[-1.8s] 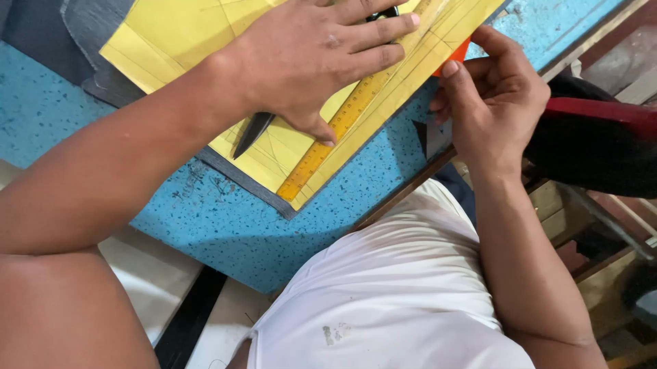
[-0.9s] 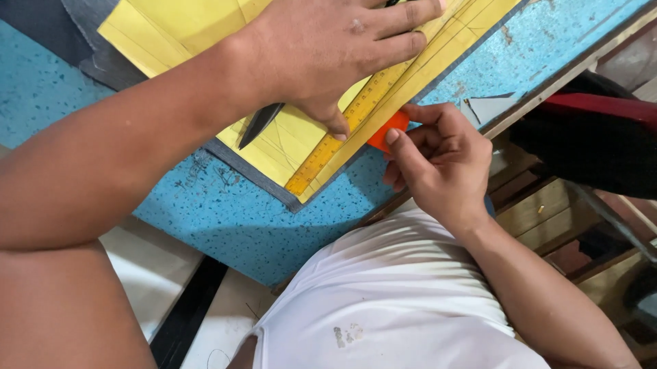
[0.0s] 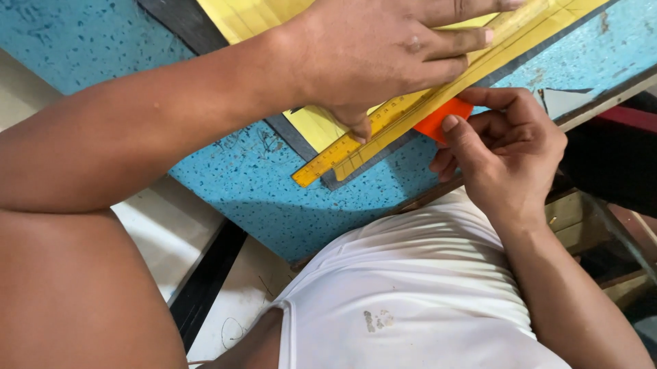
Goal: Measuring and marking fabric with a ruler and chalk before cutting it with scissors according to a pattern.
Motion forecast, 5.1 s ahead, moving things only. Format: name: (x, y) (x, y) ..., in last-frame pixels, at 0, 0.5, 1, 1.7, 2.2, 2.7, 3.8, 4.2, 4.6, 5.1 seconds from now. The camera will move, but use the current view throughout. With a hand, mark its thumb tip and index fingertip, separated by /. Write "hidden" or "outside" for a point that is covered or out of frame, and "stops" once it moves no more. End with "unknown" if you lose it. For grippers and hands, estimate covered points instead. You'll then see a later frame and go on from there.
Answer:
yellow-orange ruler: (419, 92) (415, 95) (393, 81) (460, 16) (379, 105) stops
orange tailor's chalk: (442, 120) (371, 167) (330, 256) (615, 160) outside outside outside outside outside outside
left hand: (351, 116)/(470, 56) (349, 139)/(469, 64) (362, 142)/(484, 56) (509, 54)/(510, 45) outside outside outside outside outside outside
right hand: (446, 114)/(462, 107) (374, 168)/(380, 159) (328, 244)/(326, 250) (613, 150)/(581, 134) outside outside outside outside outside outside

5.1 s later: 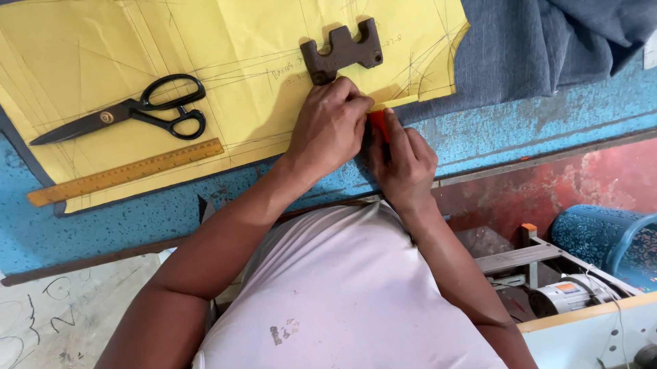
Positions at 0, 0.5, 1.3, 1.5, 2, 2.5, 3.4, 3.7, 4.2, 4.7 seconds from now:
yellow-orange ruler: (128, 172) (128, 172) (128, 172) (128, 172) (128, 172) (128, 172) (128, 172) (121, 176) (127, 181) (294, 47)
orange tailor's chalk: (379, 123) (378, 121) (383, 124) (377, 120) (373, 114) (386, 158) (404, 227) (396, 210) (422, 172) (525, 156)
left hand: (363, 114)/(368, 109) (361, 118)/(371, 105) (360, 115)/(371, 103) (359, 115)/(371, 102) (360, 124)/(371, 101) (361, 122)/(371, 104) (345, 181)/(352, 150) (193, 158)/(198, 142) (178, 172)/(177, 162) (367, 24)/outside
right hand: (380, 128)/(385, 113) (380, 127)/(384, 113) (383, 129)/(391, 114) (379, 123)/(387, 108) (376, 127)/(380, 108) (375, 130)/(375, 113) (418, 223)/(409, 214) (391, 207)/(382, 202) (406, 175)/(410, 187) (525, 144)/(500, 144)

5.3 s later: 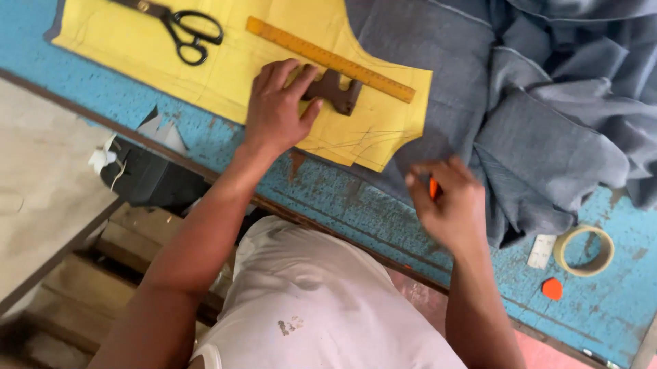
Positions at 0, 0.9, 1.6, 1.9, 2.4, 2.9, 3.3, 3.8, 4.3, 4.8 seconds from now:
yellow-orange ruler: (331, 60) (347, 58) (376, 63) (378, 63) (378, 61) (376, 61) (373, 58) (370, 53) (300, 17) (310, 12)
orange tailor's chalk: (434, 187) (468, 54) (437, 52) (436, 53) (435, 51) (427, 52) (406, 48) (382, 40) stops
left hand: (321, 101)/(314, 67) (409, 130)/(400, 75) (445, 128)/(427, 65) (444, 124)/(427, 65) (443, 123)/(427, 63) (444, 123)/(427, 62) (443, 122)/(425, 62) (434, 120)/(414, 74) (371, 55)/(328, 33) (368, 63)/(331, 25)
right hand: (413, 177)/(411, 173) (467, 57)/(450, 54) (450, 51)/(430, 42) (448, 49)/(433, 42) (446, 47)/(432, 42) (438, 49)/(425, 44) (419, 43)/(405, 43) (394, 35)/(386, 37) (397, 34)/(398, 48) (393, 36)/(397, 49)

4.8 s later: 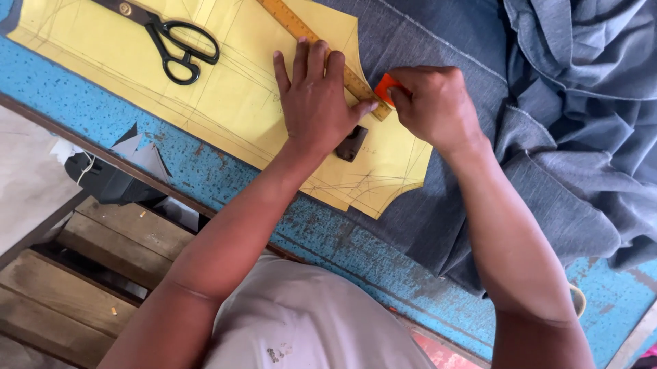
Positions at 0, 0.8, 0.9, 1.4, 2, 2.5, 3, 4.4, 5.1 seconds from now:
yellow-orange ruler: (316, 49) (337, 33) (339, 30) (336, 10) (339, 2) (334, 0) (331, 7) (243, 29) (266, 5)
orange tailor's chalk: (387, 89) (375, 71) (373, 67) (368, 51) (366, 37) (365, 14) hidden (375, 24) (353, 0)
left hand: (373, 105)/(337, 64) (361, 95)/(346, 49) (360, 94)/(346, 45) (356, 87)/(345, 36) (350, 83)/(347, 26) (348, 82)/(347, 13) (308, 82)/(313, 52) (259, 53)/outside (311, 15)/outside
right hand: (403, 89)/(406, 104) (387, 75)/(380, 82) (384, 71)/(379, 78) (374, 52)/(369, 54) (377, 38)/(371, 51) (374, 10)/(370, 32) (398, 91)/(399, 84) (377, 4)/(367, 8) (363, 1)/outside

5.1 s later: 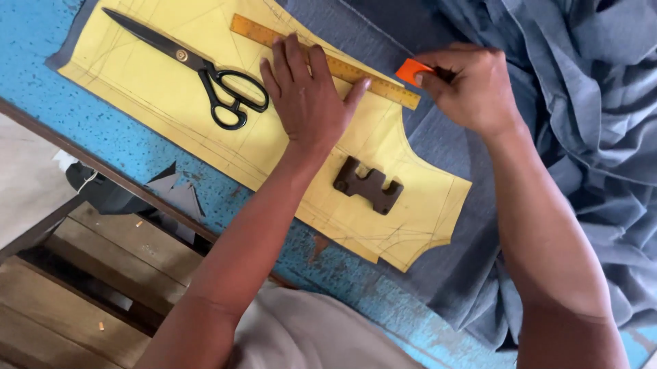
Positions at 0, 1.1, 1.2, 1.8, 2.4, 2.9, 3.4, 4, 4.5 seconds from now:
yellow-orange ruler: (325, 63) (330, 55) (330, 54) (329, 55) (329, 53) (327, 54) (326, 51) (262, 12) (258, 1)
orange tailor's chalk: (414, 72) (409, 73) (410, 72) (410, 77) (423, 83) (379, 57) (348, 40) (325, 24) (321, 25)
left hand: (367, 76)/(313, 50) (380, 80)/(312, 42) (381, 80)/(311, 42) (377, 83)/(319, 48) (377, 84)/(319, 51) (377, 81)/(317, 51) (377, 78)/(314, 46) (308, 43)/(251, 7) (301, 29)/outside
right hand: (423, 73)/(415, 58) (427, 72)/(417, 70) (428, 71)/(426, 80) (426, 74)/(419, 78) (438, 80)/(422, 75) (389, 55)/(380, 52) (363, 38)/(354, 40) (345, 23)/(356, 35) (335, 19)/(349, 38)

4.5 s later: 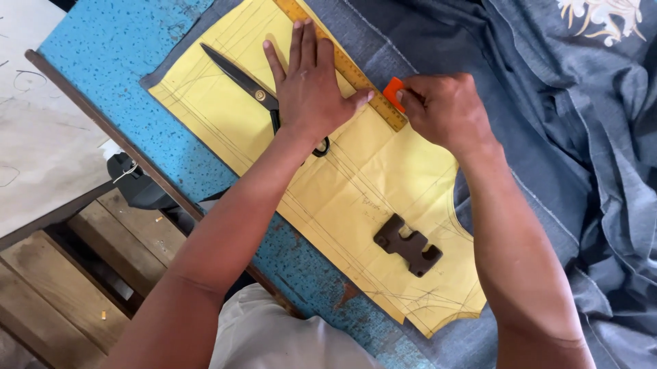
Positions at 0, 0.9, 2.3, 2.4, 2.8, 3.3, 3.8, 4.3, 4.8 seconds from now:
yellow-orange ruler: (339, 59) (331, 48) outside outside outside outside outside outside outside
orange tailor's chalk: (395, 93) (341, 32) outside outside outside outside outside (404, 149) (277, 223)
left hand: (373, 91)/(326, 44) (368, 89)/(325, 33) (313, 19)/outside (313, 17)/outside (310, 14)/outside outside outside outside outside
right hand: (409, 90)/(419, 110) (353, 31)/(373, 49) outside outside outside outside outside (408, 157)/(410, 150) (268, 217)/(260, 201)

